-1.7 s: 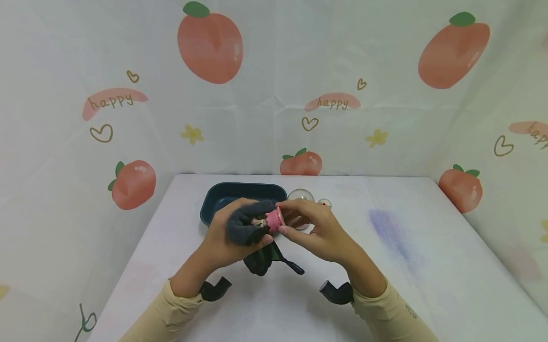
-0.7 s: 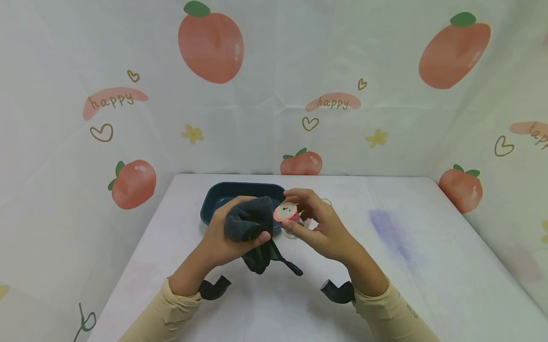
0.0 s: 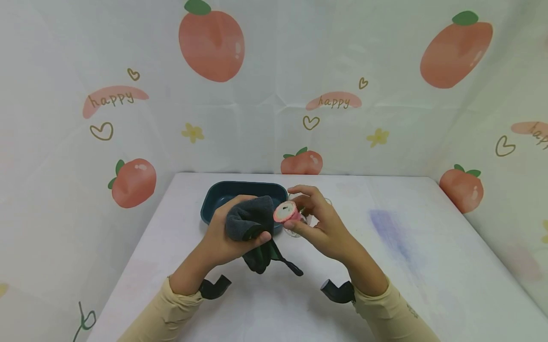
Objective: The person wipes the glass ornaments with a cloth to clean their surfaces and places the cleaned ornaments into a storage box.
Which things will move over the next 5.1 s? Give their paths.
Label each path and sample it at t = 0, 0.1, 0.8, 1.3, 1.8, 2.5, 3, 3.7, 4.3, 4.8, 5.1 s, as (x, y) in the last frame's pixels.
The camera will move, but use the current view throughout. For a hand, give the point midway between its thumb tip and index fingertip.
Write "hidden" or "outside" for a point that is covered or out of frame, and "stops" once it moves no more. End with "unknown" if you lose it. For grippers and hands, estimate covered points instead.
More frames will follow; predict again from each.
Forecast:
small snow globe with bright pink base: (291, 218) (291, 218) (294, 217) (289, 225) (283, 225) (275, 221) stops
right hand: (283, 211) (285, 215) (283, 221) (278, 233) (279, 229) (275, 228) (277, 227) (279, 228) (277, 225) (280, 221) (280, 226)

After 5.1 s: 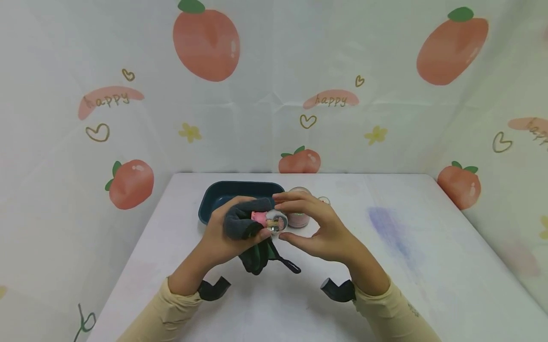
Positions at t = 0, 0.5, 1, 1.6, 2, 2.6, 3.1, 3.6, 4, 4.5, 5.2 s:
small snow globe with bright pink base: (270, 220) (271, 219) (269, 219) (269, 219) (269, 219) (270, 220) (269, 219) (270, 222) (269, 219) (269, 221) (287, 203)
left hand: (262, 221) (263, 221) (261, 219) (260, 219) (261, 219) (261, 220) (261, 220) (260, 219) (257, 217) (257, 217) (249, 212)
right hand: (277, 226) (277, 223) (275, 226) (274, 228) (274, 222) (275, 223) (274, 227) (275, 227) (274, 225) (273, 231) (294, 202)

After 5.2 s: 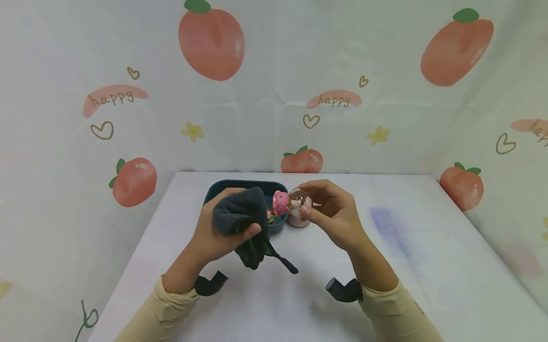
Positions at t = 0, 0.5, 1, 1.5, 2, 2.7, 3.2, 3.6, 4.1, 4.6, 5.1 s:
dark gray cleaning cloth: (241, 219) (233, 215) (231, 218) (225, 218) (223, 219) (224, 218) (227, 220) (229, 221) stops
small snow globe with bright pink base: (291, 202) (271, 195) (260, 202) (253, 206) (253, 207) (252, 217) (252, 217) (252, 217) hidden hidden hidden
left hand: (252, 211) (241, 207) (241, 209) (236, 211) (235, 209) (232, 209) (238, 210) (239, 213) stops
right hand: (297, 201) (269, 196) (243, 205) (240, 213) (242, 214) (262, 200) (321, 181) (326, 188) (324, 203) (321, 209) (322, 211)

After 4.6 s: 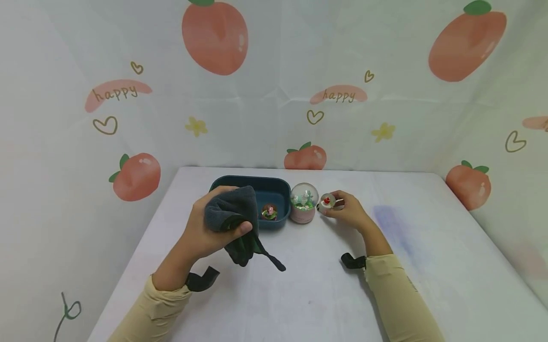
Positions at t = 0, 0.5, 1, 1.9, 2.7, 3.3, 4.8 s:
dark gray cleaning cloth: (234, 219) (235, 219) (235, 219) (237, 221) (242, 224) (246, 229) (242, 227)
small snow globe with white base and red figure: (326, 203) (326, 204) (329, 198) (324, 182) (280, 219) (266, 227) (261, 223)
left hand: (244, 211) (244, 212) (244, 212) (246, 214) (254, 218) (261, 223) (255, 220)
right hand: (324, 206) (325, 208) (328, 202) (324, 185) (283, 219) (270, 230) (268, 231)

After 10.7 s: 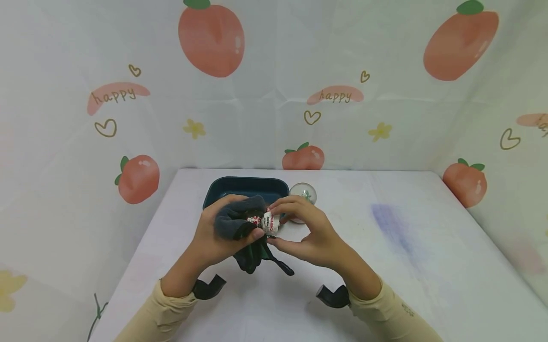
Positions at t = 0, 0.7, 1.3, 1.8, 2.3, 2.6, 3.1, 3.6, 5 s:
small snow globe with white base and red figure: (263, 222) (263, 221) (263, 222) (264, 223) (265, 220) (276, 220) (284, 214) (274, 221) (269, 222)
right hand: (268, 230) (269, 228) (271, 227) (271, 223) (272, 222) (277, 213) (283, 217) (269, 228) (270, 226)

